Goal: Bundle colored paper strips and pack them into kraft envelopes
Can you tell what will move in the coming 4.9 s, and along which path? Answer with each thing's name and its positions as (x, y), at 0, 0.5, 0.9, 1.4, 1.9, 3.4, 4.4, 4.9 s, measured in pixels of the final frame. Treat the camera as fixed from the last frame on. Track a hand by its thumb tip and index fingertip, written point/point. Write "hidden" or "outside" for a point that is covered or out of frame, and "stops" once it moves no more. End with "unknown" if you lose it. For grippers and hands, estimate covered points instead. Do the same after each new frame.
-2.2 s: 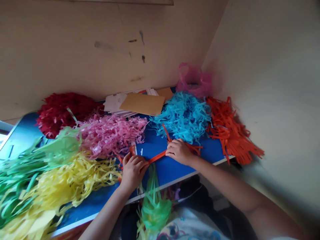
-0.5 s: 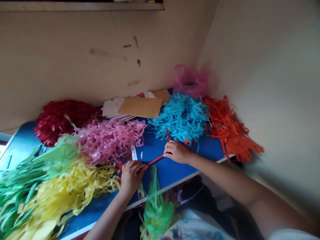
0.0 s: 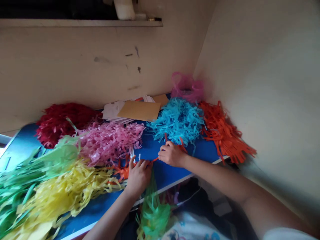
orange fringed paper tassel: (155, 160) (168, 183) (170, 200) (160, 194) (152, 201) (158, 208) (160, 210) (172, 216)
white string: hidden hidden hidden hidden hidden hidden (182, 202) (199, 173)
green and yellow tassel bundle: (154, 215) (154, 215) (154, 215) (154, 215) (154, 215) (154, 215) (154, 215) (148, 204)
left hand: (149, 165)/(153, 164) (147, 185)/(158, 180) (154, 184)/(160, 181) (151, 185)/(154, 183) (146, 181)/(150, 183) (156, 187)/(160, 185) (160, 195)/(163, 197) (174, 192)/(174, 199)
right hand: (159, 156)/(161, 159) (156, 175)/(156, 178) (159, 188)/(161, 186) (154, 174)/(156, 174) (166, 151)/(163, 152) (163, 182)/(161, 181) (189, 199)/(189, 202) (217, 162)/(213, 162)

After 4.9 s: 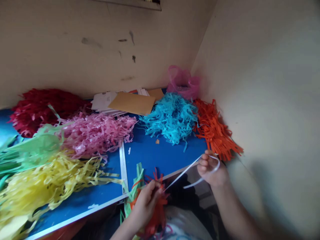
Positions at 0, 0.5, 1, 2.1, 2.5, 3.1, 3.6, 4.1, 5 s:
orange fringed paper tassel: (157, 210) (155, 206) (143, 206) (152, 203) stops
blue fringed paper tassel: hidden hidden hidden (150, 119) (155, 128) (157, 130) (144, 143) (142, 178) (131, 204)
white string: (187, 169) (188, 177) hidden (160, 157) (178, 163) (176, 160) (183, 158) (161, 159) (148, 168)
green and yellow tassel bundle: (133, 199) (131, 196) (133, 211) stops
left hand: (162, 187)/(161, 194) (156, 190)/(158, 193) (148, 182)/(146, 180) (158, 128)/(161, 127) (146, 125)/(146, 120) (160, 131)/(163, 132) (135, 139)/(138, 140) (155, 201)/(161, 199) (139, 183)/(140, 183)
right hand: (205, 159)/(202, 159) (210, 140)/(209, 148) (153, 177)/(152, 185) (161, 157)/(159, 155) (168, 132)/(173, 123) (170, 132)/(172, 130) (181, 136)/(180, 131) (159, 161)/(156, 155) (143, 176)/(141, 178)

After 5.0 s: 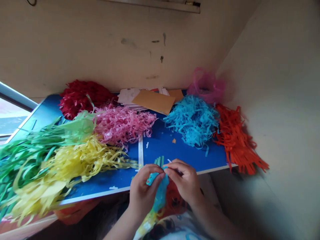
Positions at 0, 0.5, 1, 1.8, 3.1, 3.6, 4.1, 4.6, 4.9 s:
blue fringed paper tassel: (160, 189) (162, 191) (161, 190) (156, 201) (154, 204) (158, 202) stops
pink fringed paper tassel: hidden hidden hidden hidden hidden (156, 121) (168, 143) (154, 155) (150, 156)
white string: (170, 162) (170, 162) (170, 164) (161, 169) (174, 183) (166, 169) (167, 167) (168, 169) (168, 171)
left hand: (160, 174)/(161, 174) (164, 172)/(163, 171) (164, 173)/(164, 174) (158, 171)/(157, 172) (163, 171)/(165, 174) (152, 125)/(154, 125) (153, 148)/(151, 143) (157, 163)/(160, 162) (159, 164)/(158, 167)
right hand: (165, 169)/(163, 170) (169, 167)/(167, 171) (169, 169)/(168, 173) (168, 168)/(164, 154) (182, 182)/(183, 188) (169, 168)/(167, 165) (171, 150)/(170, 149) (163, 169)/(162, 158) (170, 168)/(169, 165)

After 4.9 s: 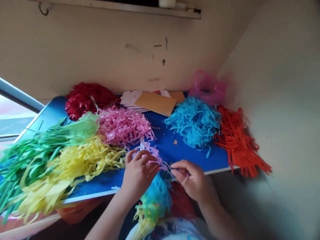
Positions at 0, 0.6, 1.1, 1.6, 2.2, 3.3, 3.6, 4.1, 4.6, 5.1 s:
pink fringed paper tassel: (153, 156) (164, 177) (165, 181) (166, 182) (161, 185) (160, 176) stops
yellow fringed paper tassel: hidden hidden hidden hidden hidden hidden (96, 151) (98, 153) (101, 154) (141, 148)
white string: (170, 171) hidden hidden (177, 174) (165, 165) hidden hidden hidden hidden (163, 156)
left hand: (160, 165)/(160, 167) (162, 170)/(165, 168) (164, 171)/(166, 168) (163, 173)/(166, 172) (158, 167)/(158, 165) (133, 166)/(136, 167) (102, 148)/(98, 150) unknown
right hand: (172, 169)/(170, 166) (167, 165)/(166, 164) (167, 166)/(166, 170) (167, 165)/(167, 170) (165, 167)/(166, 180) (182, 198)/(184, 205) (162, 186)/(168, 191) (158, 177)/(163, 184) (160, 178)/(164, 185) (155, 165)/(154, 161)

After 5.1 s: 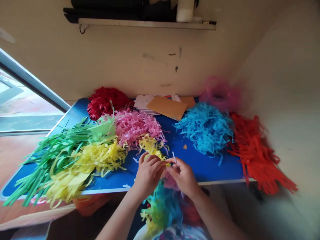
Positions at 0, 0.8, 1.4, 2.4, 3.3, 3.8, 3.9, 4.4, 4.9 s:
yellow fringed paper tassel: (153, 149) (158, 176) (159, 180) (166, 192) (166, 188) (167, 201) (166, 184) stops
light green fringed paper sheet: (102, 129) (102, 129) (102, 129) (102, 129) (102, 129) (102, 129) (102, 129) (116, 122) (169, 153)
white string: (174, 159) (179, 161) (182, 162) (183, 165) (189, 184) (192, 195) (189, 201) (193, 199) (197, 197)
left hand: (164, 165)/(169, 163) (159, 167)/(171, 166) (150, 164)/(154, 158) (174, 177)/(174, 178) (178, 179)/(178, 177) (164, 190)/(163, 191) (140, 154)/(140, 153) (121, 131)/(123, 128) (151, 150)/(150, 148)
right hand: (166, 166)/(165, 162) (175, 178)/(173, 179) (177, 171)/(178, 173) (182, 171)/(177, 177) (185, 177)/(185, 185) (196, 199)/(199, 207) (192, 199)/(189, 202) (189, 172)/(187, 163) (180, 151)/(178, 153)

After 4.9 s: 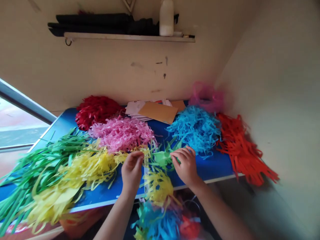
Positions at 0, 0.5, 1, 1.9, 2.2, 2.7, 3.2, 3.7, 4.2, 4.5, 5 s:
light green fringed paper sheet: (162, 157) (167, 155) (170, 153) (170, 157) (169, 159) (167, 160) (169, 158) (169, 158) (168, 155) stops
left hand: (143, 156)/(142, 155) (164, 160)/(166, 160) (164, 164)/(164, 148) (165, 168)/(172, 163) (163, 166)/(165, 168) (161, 155)/(158, 159) (162, 154)/(160, 154) (161, 164)/(164, 159) (161, 154)/(159, 158) (162, 154)/(159, 155) (165, 156)/(165, 158)
right hand: (172, 154)/(170, 156) (175, 155)/(170, 151) (178, 154)/(172, 153) (180, 161)/(172, 161) (175, 164)/(174, 165) (174, 155)/(175, 157) (179, 151)/(178, 151) (181, 160)/(176, 156) (176, 152)/(178, 154) (176, 151)/(178, 153) (175, 152)/(176, 155)

